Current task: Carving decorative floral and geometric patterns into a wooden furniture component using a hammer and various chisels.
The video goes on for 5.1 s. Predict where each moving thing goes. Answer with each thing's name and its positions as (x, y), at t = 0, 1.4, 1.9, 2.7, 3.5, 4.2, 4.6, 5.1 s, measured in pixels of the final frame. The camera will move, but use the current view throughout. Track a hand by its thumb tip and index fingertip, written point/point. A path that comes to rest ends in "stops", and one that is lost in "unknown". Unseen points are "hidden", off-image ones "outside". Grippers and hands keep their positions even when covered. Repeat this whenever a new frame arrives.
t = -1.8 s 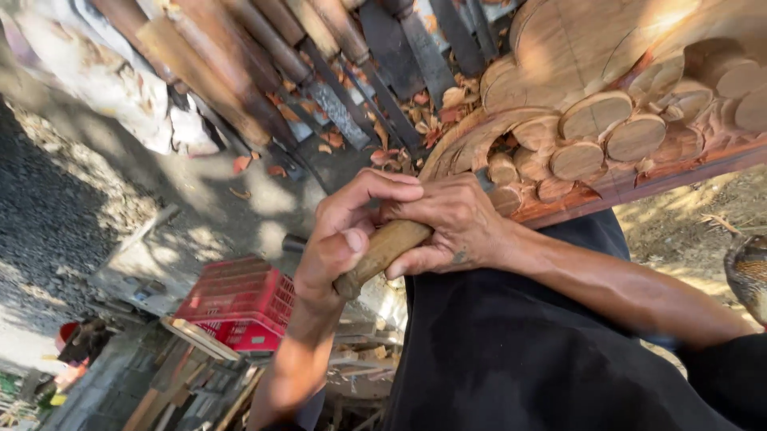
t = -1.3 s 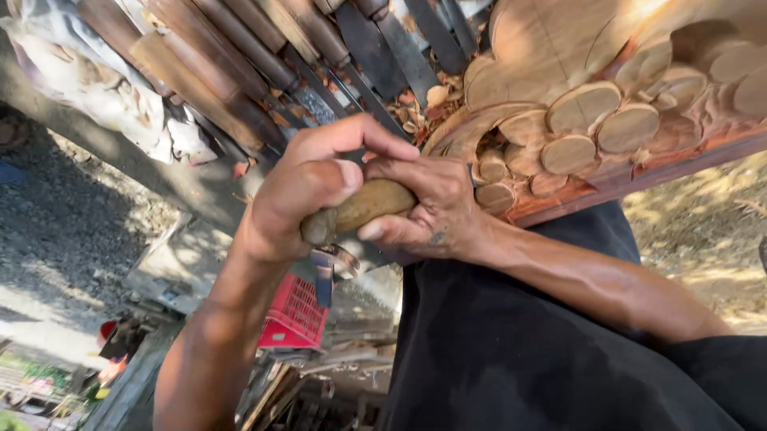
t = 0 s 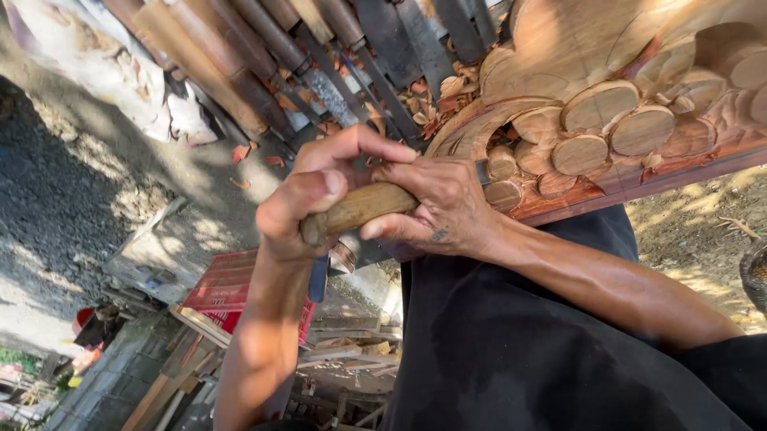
wooden-handled chisel: (383, 202) (388, 224) (396, 231) (541, 278) outside (714, 124) outside (373, 123)
claw hammer: (326, 261) (326, 261) (326, 261) (326, 261) (326, 261) (326, 261) (320, 236) (366, 344)
left hand: (335, 186)/(404, 159) (324, 216)/(396, 183) (332, 233)/(400, 190) (461, 187)/(451, 156) (536, 224)/(517, 193) (334, 264)/(301, 262) (330, 247)/(309, 248) (380, 341)/(354, 323)
right hand: (370, 237)/(377, 177) (374, 262)/(382, 198) (389, 275)/(386, 209) (504, 311)/(518, 253) outside (676, 182)/(678, 161) (649, 152)/(630, 126) (412, 174)/(411, 157)

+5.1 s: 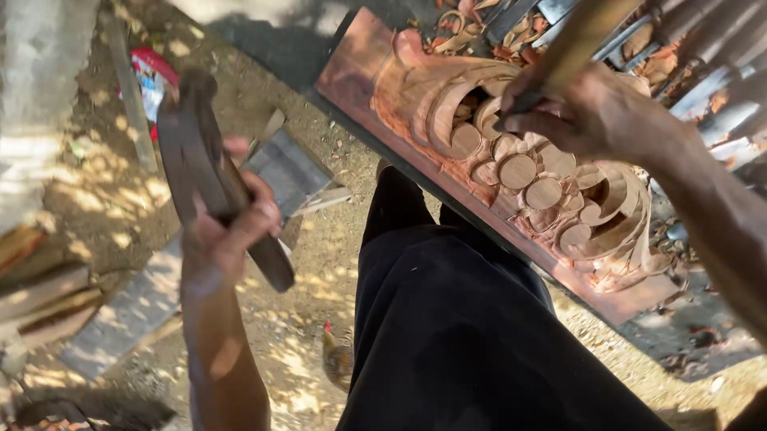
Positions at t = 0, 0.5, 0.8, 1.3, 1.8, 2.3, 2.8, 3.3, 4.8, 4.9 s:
wooden-handled chisel: (561, 60) (491, 61) (485, 61) (516, 57) (522, 49) (528, 42) (534, 34) (533, 63) (468, 184) (470, 220)
claw hammer: (222, 186) (285, 253) (314, 258) (367, 218) (477, 100) (480, 124) (428, 155) (496, 96) (377, 282) (370, 298)
left hand: (275, 198)/(251, 150) (336, 257)/(304, 240) (348, 257)/(312, 234) (381, 221)/(340, 190) (445, 153)/(438, 109) (436, 176)/(428, 125) (405, 192)/(398, 162) (460, 144)/(446, 91) (406, 286)/(390, 273) (397, 299)/(379, 288)
right hand: (517, 117)/(508, 108) (492, 116)/(475, 105) (491, 111)/(475, 102) (503, 112)/(487, 109) (502, 112)/(484, 107) (489, 126)/(481, 115) (499, 107)/(498, 100) (495, 108)/(499, 94) (496, 197)/(467, 187) (445, 219)/(460, 215)

